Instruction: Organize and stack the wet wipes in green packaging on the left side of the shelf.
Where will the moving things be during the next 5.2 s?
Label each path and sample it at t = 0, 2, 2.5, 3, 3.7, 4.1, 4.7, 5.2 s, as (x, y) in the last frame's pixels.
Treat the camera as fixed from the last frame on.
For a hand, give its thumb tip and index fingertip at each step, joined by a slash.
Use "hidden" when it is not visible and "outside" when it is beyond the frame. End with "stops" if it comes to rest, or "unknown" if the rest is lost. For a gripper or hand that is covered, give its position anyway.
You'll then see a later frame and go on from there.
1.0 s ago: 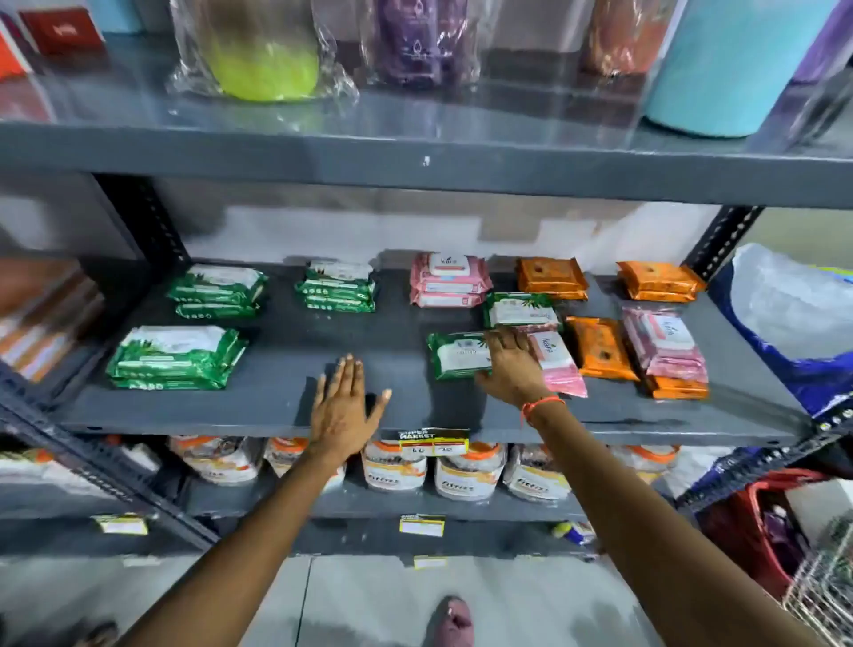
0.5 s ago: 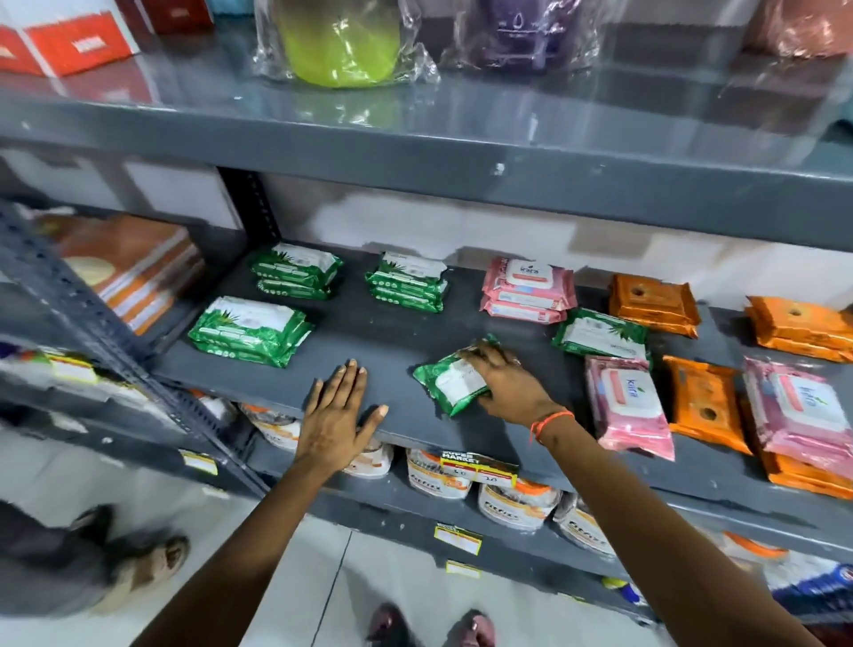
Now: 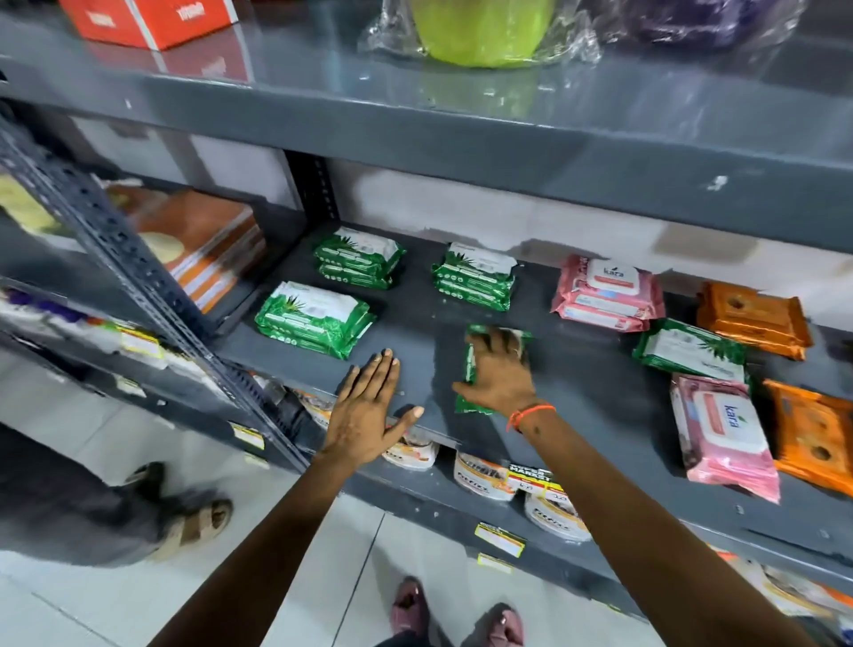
green wet wipes pack: (490, 370) (431, 371) (431, 371) (431, 371) (431, 371) (431, 371) (431, 371) (433, 389)
green wet wipes pack: (692, 352) (680, 345) (640, 342) (592, 338) (443, 349) (433, 345) (431, 353) (436, 355)
left hand: (417, 406)/(392, 358) (414, 424)/(376, 373) (414, 424)/(376, 372) (415, 425)/(376, 372) (412, 422)/(373, 372) (413, 422)/(374, 367) (398, 331)/(389, 317) (405, 347)/(398, 326)
right hand: (452, 386)/(467, 335) (694, 387)/(705, 379) unknown

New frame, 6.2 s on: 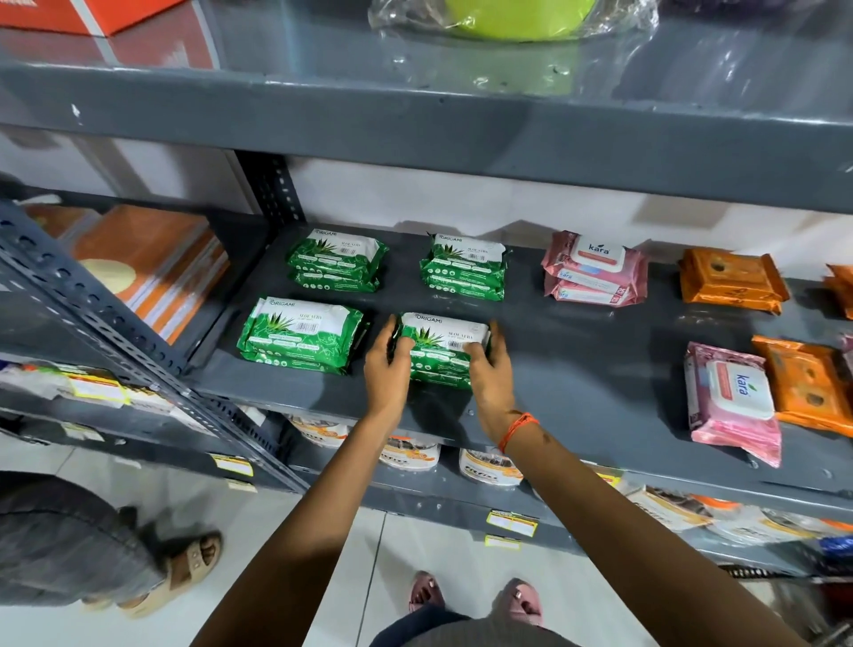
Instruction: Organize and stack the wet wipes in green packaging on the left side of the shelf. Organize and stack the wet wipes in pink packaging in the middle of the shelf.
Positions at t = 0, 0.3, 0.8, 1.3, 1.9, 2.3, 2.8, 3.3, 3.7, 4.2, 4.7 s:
pink Kara wipes pack: (733, 400) (733, 400) (733, 400) (658, 383) (648, 384) (687, 405) (687, 405) (687, 405) (687, 405) (687, 405) (634, 409)
pink Kara wipes pack: (848, 358) (848, 358) (848, 358) (848, 358) (848, 358) outside (845, 368) (610, 338) (611, 352) (600, 357) (585, 356)
left hand: (409, 340)/(396, 318) (408, 338)/(397, 316) (499, 352)/(467, 328) (566, 407)/(535, 382) (557, 413)/(522, 387) (559, 410)/(523, 389) (561, 410)/(523, 390) (560, 411)/(524, 389) (583, 361)/(564, 344) (576, 354)/(563, 355) (560, 344)/(560, 363)
right hand: (465, 345)/(490, 324) (466, 344)/(491, 325) (590, 360)/(595, 339) (634, 417)/(638, 353) (609, 391)/(612, 333) outside outside (634, 376)/(651, 322) (637, 400)/(661, 337) (645, 348)/(649, 326) (644, 347)/(622, 350)

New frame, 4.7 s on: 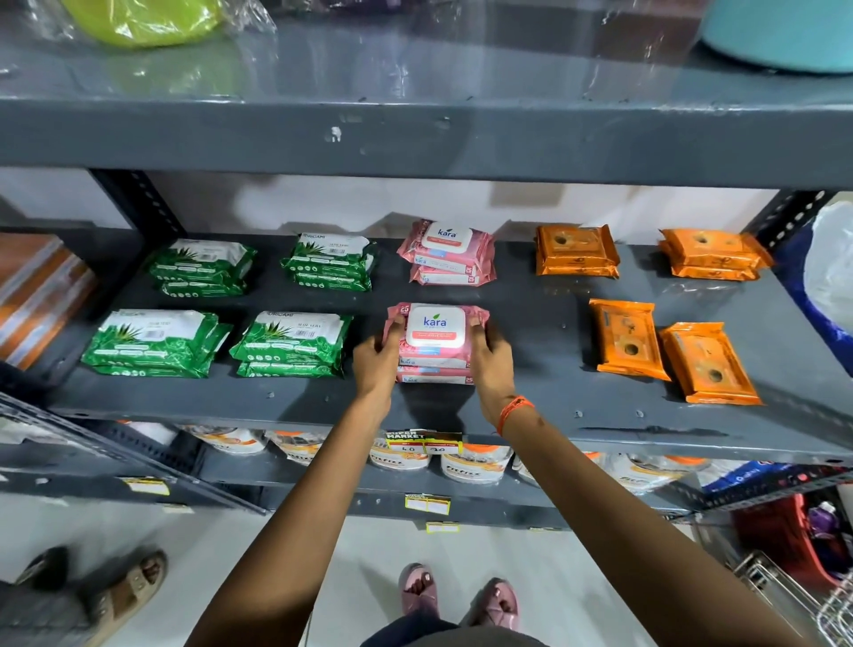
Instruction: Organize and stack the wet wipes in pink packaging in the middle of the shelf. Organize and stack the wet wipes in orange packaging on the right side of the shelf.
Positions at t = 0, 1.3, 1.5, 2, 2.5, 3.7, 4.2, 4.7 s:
orange wet wipes pack: (628, 339) (639, 355) (663, 354) (659, 368) (682, 374) (682, 374) (682, 374) (655, 383)
orange wet wipes pack: (708, 363) (708, 363) (708, 363) (708, 363) (708, 363) (629, 355) (611, 352) (609, 350)
left hand: (403, 324)/(408, 342) (552, 401)/(512, 370) (552, 401)/(512, 370) (558, 402)/(514, 368) (561, 407)/(518, 366) (557, 407)/(516, 370) (560, 405)/(518, 367) (568, 345)/(556, 338)
right hand: (472, 318)/(465, 324) (595, 391)/(600, 330) (585, 364)/(620, 342) (582, 390)/(567, 331) (625, 345)/(646, 303) (635, 337)/(656, 304) (602, 381)/(598, 323) (593, 380)/(584, 319)

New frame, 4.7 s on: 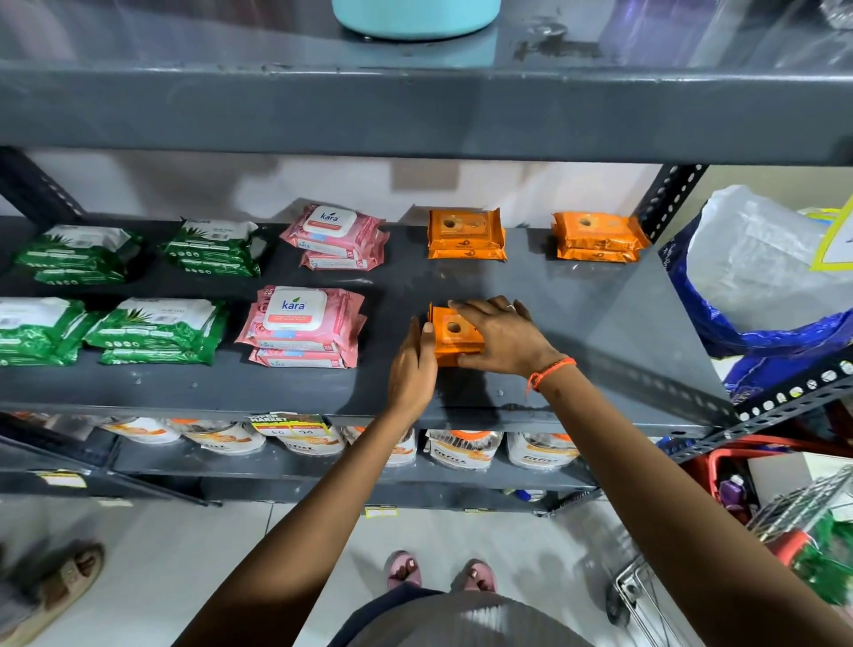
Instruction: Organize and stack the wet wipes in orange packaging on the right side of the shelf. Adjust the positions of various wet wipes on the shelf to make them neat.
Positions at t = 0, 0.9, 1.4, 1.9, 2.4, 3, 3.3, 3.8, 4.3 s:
green wet wipes pack: (155, 355) (155, 355) (155, 355) (155, 355) (155, 355) (131, 353) (99, 349) stops
pink Kara wipes pack: (300, 356) (300, 356) (309, 357) (320, 356) stops
pink Kara wipes pack: (301, 317) (301, 317) (301, 319) (319, 316) stops
orange wet wipes pack: (454, 359) (481, 355) stops
left hand: (426, 326)/(427, 321) (444, 325)/(434, 312) (238, 301)/(212, 303) (270, 321)/(279, 333) (136, 304)/(103, 296) (105, 309)/(91, 303) (186, 258)/(180, 244) (283, 222)/(289, 233) (296, 239)/(303, 250)
right hand: (452, 360)/(452, 301) (515, 322)/(518, 314) (344, 309)/(347, 315) (342, 307)/(361, 306) (194, 299)/(219, 275) (169, 312)/(206, 305) (213, 255)/(242, 250) (344, 232)/(362, 232) (354, 234)/(371, 226)

